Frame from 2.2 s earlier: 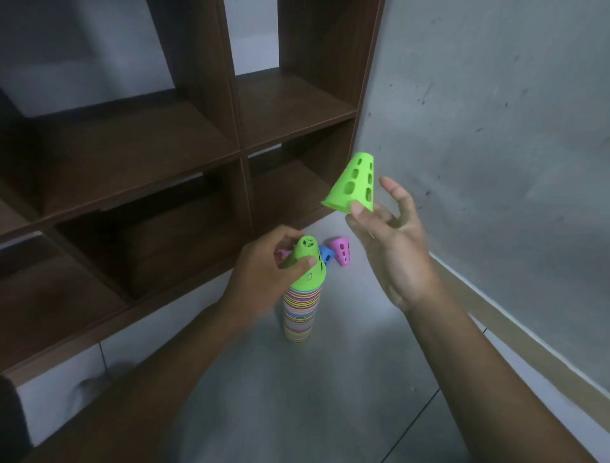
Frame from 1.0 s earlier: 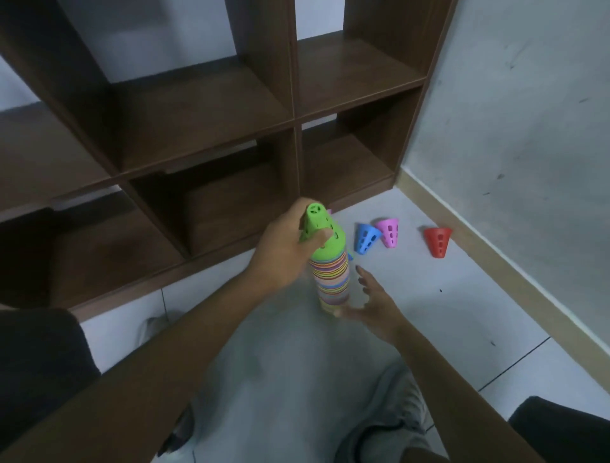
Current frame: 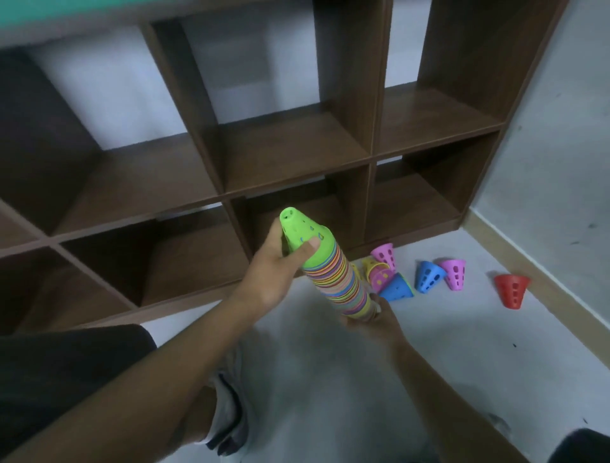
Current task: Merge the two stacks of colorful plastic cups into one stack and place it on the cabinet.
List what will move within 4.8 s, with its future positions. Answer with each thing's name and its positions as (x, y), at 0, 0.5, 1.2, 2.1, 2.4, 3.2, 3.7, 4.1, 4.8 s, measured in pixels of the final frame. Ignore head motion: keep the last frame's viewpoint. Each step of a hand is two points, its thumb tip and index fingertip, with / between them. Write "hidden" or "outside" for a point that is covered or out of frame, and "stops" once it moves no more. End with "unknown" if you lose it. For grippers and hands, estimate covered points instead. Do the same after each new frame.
green plastic cup: (306, 235) (89, 143) outside outside outside outside outside stops
stack of colorful cups: (336, 279) (207, 219) outside outside outside outside outside stops
left hand: (316, 240)/(307, 226) (115, 162)/(107, 135) outside outside outside outside outside outside (70, 247)/(76, 253)
right hand: (338, 325)/(357, 305) (244, 283)/(273, 250) outside/(19, 221) outside outside outside outside (10, 270)/(31, 246) (210, 286)/(225, 266)

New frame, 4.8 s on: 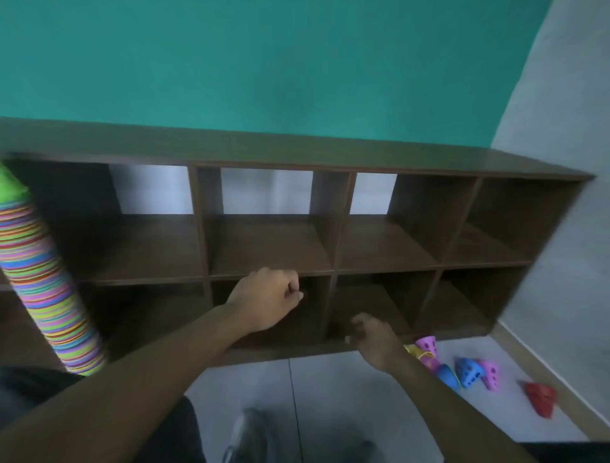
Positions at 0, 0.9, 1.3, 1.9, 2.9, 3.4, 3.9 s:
yellow plastic cup: hidden (415, 357) (415, 357) (409, 361) (419, 368) (439, 364) (414, 373)
blue plastic cup: (447, 377) (447, 377) (447, 377) (447, 377) (444, 370) (444, 355) (417, 371)
left hand: (302, 293)/(299, 297) (422, 364)/(413, 365) (409, 355)/(406, 349) (406, 367)/(405, 349) (409, 370)/(408, 368) (449, 382)/(441, 364) (434, 381)/(418, 369)
right hand: (347, 340)/(353, 327) (509, 427)/(514, 419) (491, 412)/(494, 406) (463, 380)/(468, 373) (462, 371)/(460, 378) (451, 359)/(450, 359) (437, 367)/(437, 362)

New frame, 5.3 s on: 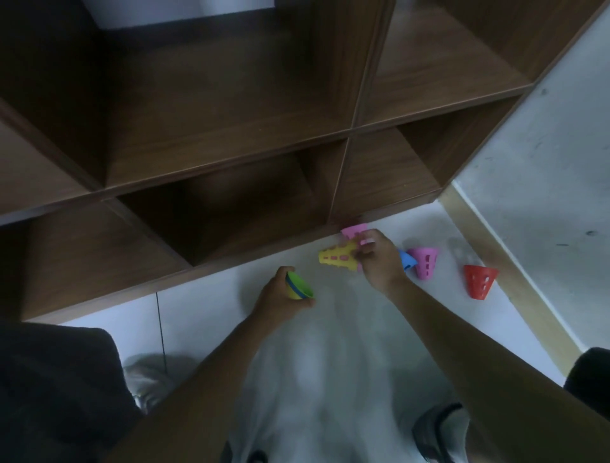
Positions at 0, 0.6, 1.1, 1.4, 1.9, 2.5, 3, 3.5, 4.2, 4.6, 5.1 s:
yellow plastic cup: (293, 291) (303, 290) (297, 295) (290, 298) (290, 297) (301, 288) (315, 285) (318, 293) (314, 294) (314, 287) (322, 289)
nested yellow and pink cups: (341, 256) (314, 282) (309, 288) (301, 292) (301, 290) (310, 282) hidden hidden hidden hidden hidden
pink plastic cup: (355, 232) (355, 232) (355, 232) (354, 238) (360, 259) (323, 258) (331, 275) (331, 284) (327, 287) (325, 281) hidden
blue plastic cup: (407, 260) (407, 260) (407, 260) (407, 260) (407, 260) (407, 260) (407, 260) (399, 265) (379, 261) (341, 269) (334, 277)
left hand: (315, 302)/(295, 271) (326, 305)/(317, 270) (324, 308)/(307, 275) (315, 310)/(298, 281) (316, 307)/(299, 278) (328, 297)/(308, 274) (347, 300)/(328, 263) (345, 308)/(329, 272) (340, 308)/(323, 275) (341, 299)/(322, 273) (351, 293)/(333, 265)
right hand: (355, 253)/(353, 242) (318, 288)/(313, 270) (346, 250)/(352, 235) (359, 238)/(362, 215) (370, 247)/(370, 243) (333, 255)/(337, 256) (345, 276)/(343, 270) (406, 263)/(415, 243) (395, 256)/(393, 255) (349, 268)/(349, 262) (344, 273)/(339, 272)

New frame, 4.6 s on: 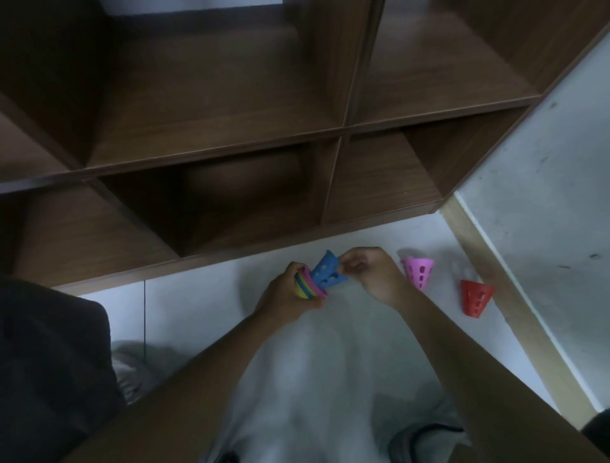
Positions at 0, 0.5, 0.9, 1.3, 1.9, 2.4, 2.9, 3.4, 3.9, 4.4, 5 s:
yellow plastic cup: (300, 288) (307, 291) (303, 293) (302, 291) (307, 295) (324, 294) (350, 302) (352, 298) (349, 285) (349, 306) (290, 396)
blue plastic cup: (327, 271) (321, 279) (322, 282) (326, 279) (326, 287) (352, 286) hidden hidden hidden hidden hidden
purple-pink plastic cup: (418, 272) (418, 272) (417, 270) (409, 282) (355, 259) (349, 284) (374, 290) (376, 282) (366, 268) (362, 292) hidden
red plastic cup: (476, 298) (476, 298) (476, 298) (476, 298) (476, 298) (476, 298) (476, 298) (467, 301) (400, 248) (365, 275) (310, 321)
left hand: (326, 302)/(309, 274) (336, 297)/(321, 267) (328, 300)/(317, 271) (330, 301)/(317, 270) (329, 307)/(312, 270) (354, 308)/(336, 259) (376, 316)/(364, 282) (380, 307)/(365, 275) (380, 290)/(351, 256) (382, 311)/(363, 255) (309, 359)/(299, 313)
right hand: (337, 272)/(337, 266) (331, 276)/(326, 275) (413, 269)/(425, 247) (425, 285)/(423, 278) (368, 262)/(366, 267) (357, 288)/(351, 289) (447, 283)/(447, 271) (469, 290)/(482, 293) (420, 240)/(414, 245) (377, 283)/(369, 281) (366, 368)/(355, 365)

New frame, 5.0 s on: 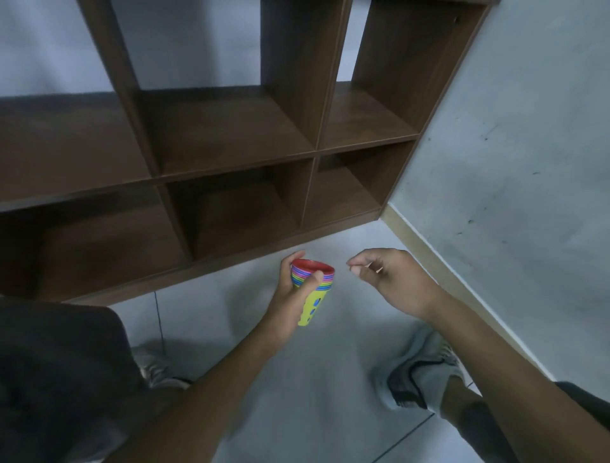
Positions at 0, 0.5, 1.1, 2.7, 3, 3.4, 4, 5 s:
yellow plastic cup: (311, 304) (165, 338) hidden hidden hidden hidden hidden hidden
red plastic cup: (313, 267) (188, 285) hidden hidden hidden hidden hidden hidden
left hand: (320, 274)/(308, 254) (187, 314)/(183, 240) unknown
right hand: (354, 269)/(348, 269) (292, 297)/(286, 297) outside outside outside outside outside outside

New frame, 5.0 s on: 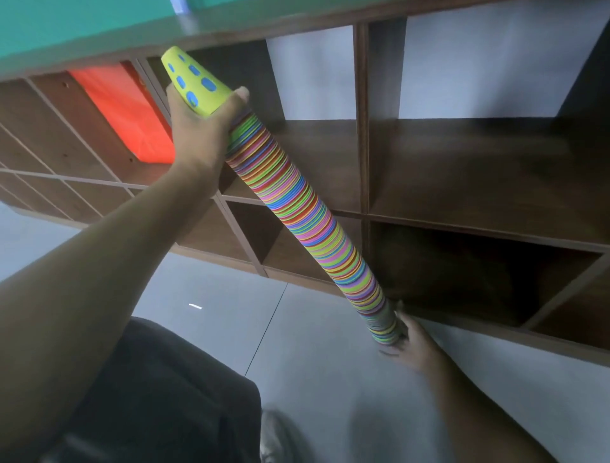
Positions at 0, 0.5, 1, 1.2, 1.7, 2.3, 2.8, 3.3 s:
stack of colorful cups: (291, 199) (280, 199) (290, 165) (310, 139) outside outside outside outside
stack of colorful cups: (362, 291) (353, 285) (397, 262) (439, 244) outside outside outside outside
yellow plastic cup: (195, 84) (181, 84) (121, 32) outside outside outside outside outside
left hand: (246, 92)/(209, 92) (227, 92)/(200, 95) (159, 12)/(143, 28) outside outside outside outside outside
right hand: (395, 306)/(384, 316) (381, 292)/(372, 305) (449, 293)/(433, 297) (521, 271)/(508, 287) outside unknown

